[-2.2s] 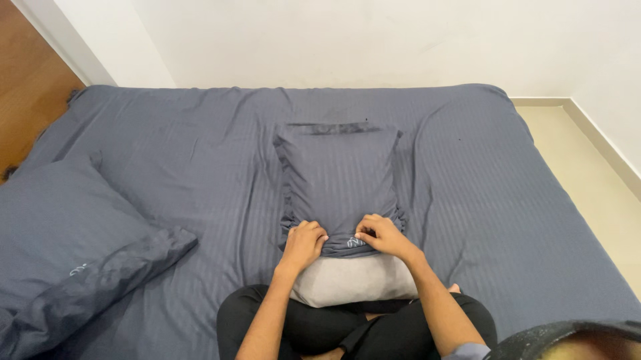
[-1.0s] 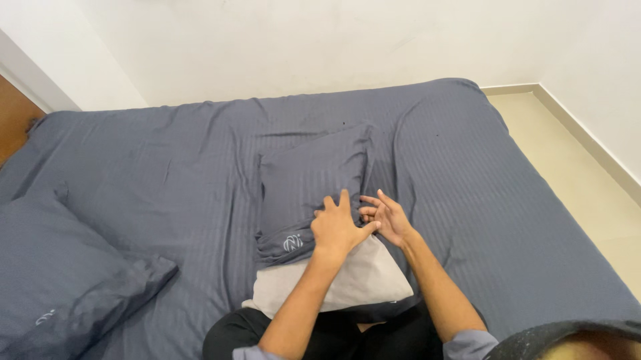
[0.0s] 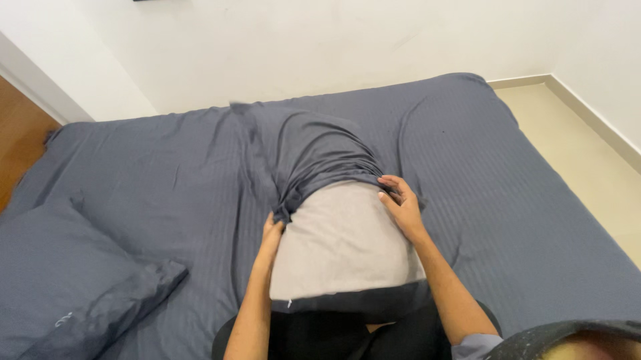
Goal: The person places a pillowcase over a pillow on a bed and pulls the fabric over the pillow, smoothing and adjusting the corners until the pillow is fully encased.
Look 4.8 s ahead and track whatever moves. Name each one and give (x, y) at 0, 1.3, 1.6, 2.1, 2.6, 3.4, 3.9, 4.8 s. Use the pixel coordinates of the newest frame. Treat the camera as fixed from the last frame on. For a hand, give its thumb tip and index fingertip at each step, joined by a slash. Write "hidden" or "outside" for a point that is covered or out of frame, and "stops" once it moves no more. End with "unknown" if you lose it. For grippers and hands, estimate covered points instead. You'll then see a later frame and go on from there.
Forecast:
blue-gray striped pillowcase: (306, 155) (313, 185) (319, 193) (313, 200) (318, 199) (310, 201) (309, 201) (318, 203)
light gray pillow: (343, 242) (340, 271) (350, 278) (343, 283) (348, 289) (346, 294) (334, 297) (357, 290)
left hand: (285, 219)/(284, 207) (300, 224)/(299, 222) (313, 238)/(306, 237) (306, 238)/(305, 236) (303, 221)/(304, 222) (327, 244)/(318, 246) (324, 237)/(318, 240) (318, 227)/(310, 237)
right hand: (380, 195)/(382, 178) (365, 215)/(366, 203) (371, 224)/(370, 222) (365, 219)/(367, 205) (359, 221)/(360, 220) (319, 154)/(322, 145) (308, 133)/(308, 133) (350, 178)/(353, 162)

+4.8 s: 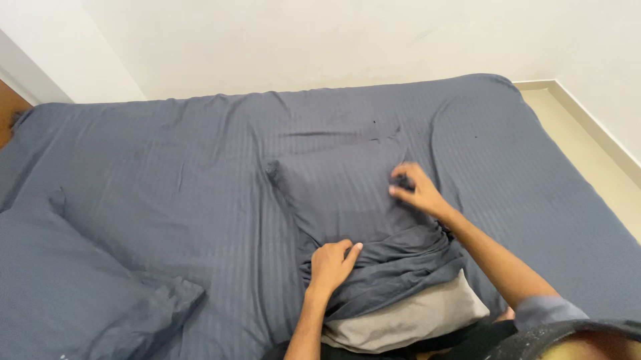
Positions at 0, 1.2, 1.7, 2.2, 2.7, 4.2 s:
blue-gray striped pillowcase: (361, 218) (368, 220) (366, 222) (376, 213) (360, 189) (358, 201)
light gray pillow: (409, 318) (396, 311) (398, 312) (399, 302) (391, 267) (375, 284)
left hand: (363, 246)/(351, 255) (316, 249)/(310, 251) (316, 266)/(306, 261) (352, 262)/(329, 227) (379, 268)/(358, 235) (352, 272)/(349, 243)
right hand: (396, 191)/(399, 174) (443, 241)/(440, 242) (448, 238)/(449, 235) (430, 232)/(429, 216) (418, 242)/(412, 220) (403, 279)/(400, 273)

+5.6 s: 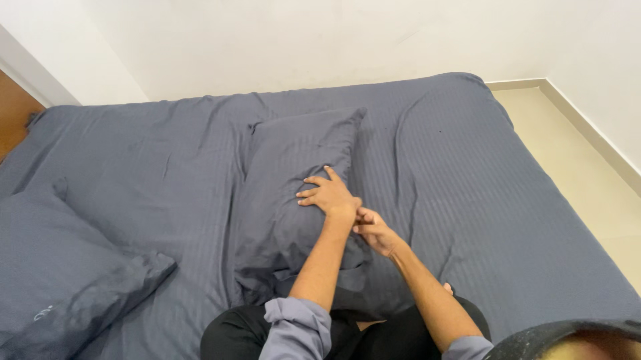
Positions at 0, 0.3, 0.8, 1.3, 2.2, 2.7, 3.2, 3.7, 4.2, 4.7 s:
blue-gray striped pillowcase: (295, 205) (299, 202) (326, 185) (331, 191) (328, 192) (325, 195) (321, 190) (316, 167) (325, 178) (316, 161)
light gray pillow: hidden hidden (331, 236) (328, 259) hidden hidden hidden hidden hidden hidden
left hand: (356, 203)/(325, 171) (326, 178)/(321, 166) (266, 210)/(257, 203) (311, 248)/(313, 237) (318, 261)/(308, 260) (278, 210)/(276, 220) (296, 210)/(272, 199) (286, 200)/(261, 184) (270, 252)/(258, 233) (248, 221)/(252, 203)
right hand: (355, 227)/(345, 212) (363, 213)/(348, 198) (346, 226)/(348, 200) (360, 252)/(358, 251) (379, 252)/(377, 255) (399, 210)/(404, 213) (369, 200)/(381, 198) (370, 199)/(388, 178) (389, 231)/(405, 215) (403, 195)/(395, 189)

